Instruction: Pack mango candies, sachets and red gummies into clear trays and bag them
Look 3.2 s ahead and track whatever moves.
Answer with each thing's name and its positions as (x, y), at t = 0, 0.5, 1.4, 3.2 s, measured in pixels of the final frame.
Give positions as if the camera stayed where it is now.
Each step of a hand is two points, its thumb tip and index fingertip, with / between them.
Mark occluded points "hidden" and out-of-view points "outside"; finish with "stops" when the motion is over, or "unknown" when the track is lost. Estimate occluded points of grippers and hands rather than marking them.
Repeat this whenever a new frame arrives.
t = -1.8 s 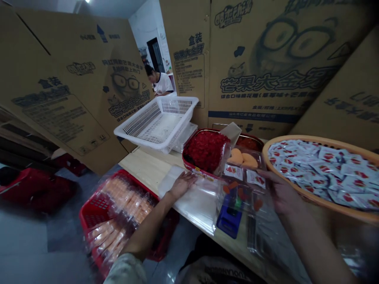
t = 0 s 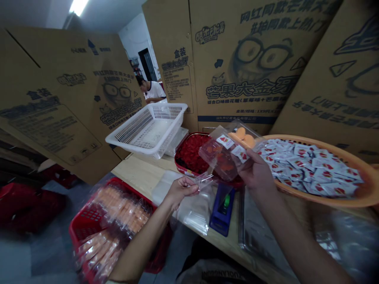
clear plastic candy tray: (231, 151) (224, 151) (223, 158) (211, 169)
clear plastic tray lid: (231, 151) (224, 151) (223, 158) (211, 169)
clear plastic bag: (194, 199) (198, 201) (201, 196) (207, 202)
left hand: (199, 186)/(192, 186) (197, 185)/(190, 185) (193, 183)/(188, 183) (198, 170)/(202, 170)
right hand: (245, 151)/(247, 144) (237, 149)/(239, 143) (235, 156)/(238, 152) (222, 161)/(223, 158)

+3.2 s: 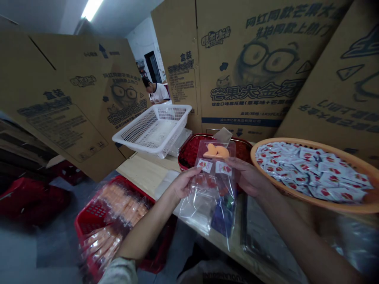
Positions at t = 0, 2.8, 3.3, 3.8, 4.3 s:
clear plastic candy tray: (214, 170) (89, 226) hidden hidden hidden
clear plastic bag: (210, 201) (89, 226) hidden hidden hidden
left hand: (202, 170)/(206, 170) (78, 222)/(83, 226) unknown

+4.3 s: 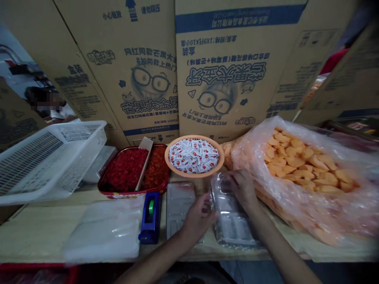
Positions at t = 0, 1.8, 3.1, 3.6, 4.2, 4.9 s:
clear plastic candy tray: (231, 207) (230, 202) (229, 204) (208, 197) (182, 194) (176, 188)
orange mango candy: hidden hidden (221, 183) (200, 181) (171, 178) (162, 172)
orange mango candy: hidden hidden hidden (211, 178) (181, 176) (170, 171)
left hand: (219, 214)/(216, 196) (233, 196)/(218, 185) (225, 202)/(216, 185) (205, 201)/(197, 181) (170, 196)/(170, 179) (160, 194)/(161, 175)

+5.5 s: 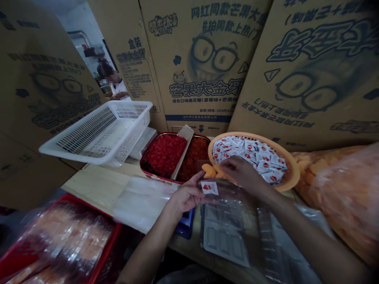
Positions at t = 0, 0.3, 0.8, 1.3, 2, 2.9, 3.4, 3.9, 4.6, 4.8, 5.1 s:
clear plastic candy tray: (218, 192) (217, 189) (212, 188) (201, 190) (158, 182) stops
orange mango candy: (208, 170) (207, 169) (203, 169) (192, 170) (147, 169) (147, 172) stops
orange mango candy: (220, 172) (218, 170) (214, 169) (203, 171) (156, 167) (155, 169) stops
white and red sachet: (209, 188) (207, 185) (203, 185) (192, 186) (148, 184) stops
white and red sachet: hidden hidden (243, 164) (211, 187) (165, 177) (165, 178) (164, 178) (163, 178) (163, 177) stops
orange-red gummy: hidden hidden hidden hidden hidden (172, 181) (169, 194) stops
red gummy: hidden hidden hidden hidden hidden hidden hidden hidden hidden (168, 159) (156, 188)
left hand: (204, 198)/(207, 172) (202, 195)/(205, 171) (198, 195)/(201, 171) (186, 197)/(190, 171) (144, 196)/(146, 171) stops
right hand: (224, 167)/(221, 169) (237, 164)/(237, 161) (242, 162)/(245, 165) (211, 179)/(211, 179) (193, 177)/(191, 175) (172, 182)/(174, 182) (194, 179)/(193, 176) (195, 180)/(193, 178) (168, 162)/(166, 163) (169, 160)/(168, 160) (158, 188)/(159, 189)

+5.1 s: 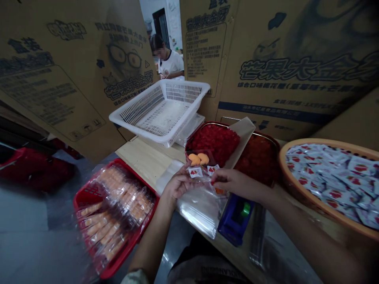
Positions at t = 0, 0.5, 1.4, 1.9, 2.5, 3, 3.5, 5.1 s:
clear plastic candy tray: (205, 174) (205, 174) (206, 173) (205, 174) (206, 174) (208, 175) hidden (228, 183)
orange mango candy: (194, 159) (194, 159) (194, 160) (194, 160) (195, 159) (198, 160) hidden (220, 157)
orange mango candy: (204, 159) (203, 159) (203, 159) (203, 159) (204, 159) (207, 160) hidden (234, 160)
white and red sachet: (195, 172) (195, 172) (195, 172) (196, 172) (196, 172) (198, 173) hidden (216, 174)
white and red sachet: (213, 169) (214, 170) (214, 169) (215, 169) (215, 170) (216, 171) hidden (240, 181)
orange-red gummy: (219, 190) (219, 189) (220, 189) (220, 189) (219, 190) (221, 190) hidden (243, 210)
red gummy: (211, 182) (208, 186) (209, 185) (209, 186) (208, 186) (210, 186) hidden (228, 198)
orange-red gummy: hidden hidden (238, 169) (201, 191) (197, 189) (199, 189) hidden (211, 196)
clear plastic tray lid: (288, 248) (288, 248) (288, 248) (288, 248) (288, 248) (284, 242) (290, 246) (229, 183)
right hand: (214, 183)/(213, 184) (239, 172)/(238, 172) (237, 171)/(237, 171) (201, 186)/(198, 186) (274, 189)/(267, 186) (282, 204)/(278, 197) (298, 206)/(288, 204) (236, 170)/(229, 166)

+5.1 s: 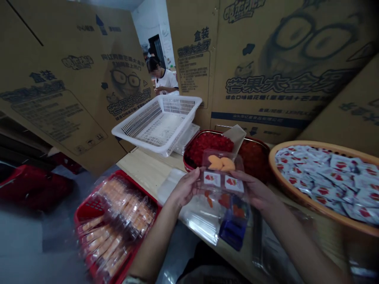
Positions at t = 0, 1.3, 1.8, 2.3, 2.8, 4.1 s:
clear plastic candy tray: (224, 186) (294, 191) (302, 195) (310, 187) (298, 154) (259, 180)
orange mango candy: (215, 163) (300, 166) (308, 169) (321, 164) (327, 134) (267, 153)
orange mango candy: (227, 165) (321, 178) (331, 182) (346, 178) (350, 148) (288, 162)
white and red sachet: (212, 179) (281, 178) (287, 179) (296, 171) (288, 138) (247, 168)
white and red sachet: (234, 184) (312, 199) (321, 203) (329, 196) (312, 162) (274, 186)
orange-red gummy: (239, 211) (301, 225) (304, 227) (306, 218) hidden (262, 213)
red gummy: (224, 201) (281, 203) (285, 205) (289, 196) (271, 163) (249, 193)
orange-red gummy: (209, 200) (261, 192) (265, 192) (269, 182) (254, 147) hidden
clear plastic tray lid: (224, 186) (301, 194) (310, 199) (322, 191) (322, 160) (273, 189)
clear plastic bag: (191, 209) (208, 209) (216, 215) (213, 192) (227, 208) (223, 209)
left hand: (200, 171)/(206, 169) (222, 202)/(217, 184) (229, 193)/(218, 194) (223, 179)/(213, 181) (240, 197)/(222, 186) (229, 200)/(222, 199)
right hand: (229, 174)/(224, 171) (313, 191)/(312, 180) (321, 194)/(320, 183) (331, 188)/(330, 177) (323, 154)/(320, 142) (275, 173)/(270, 164)

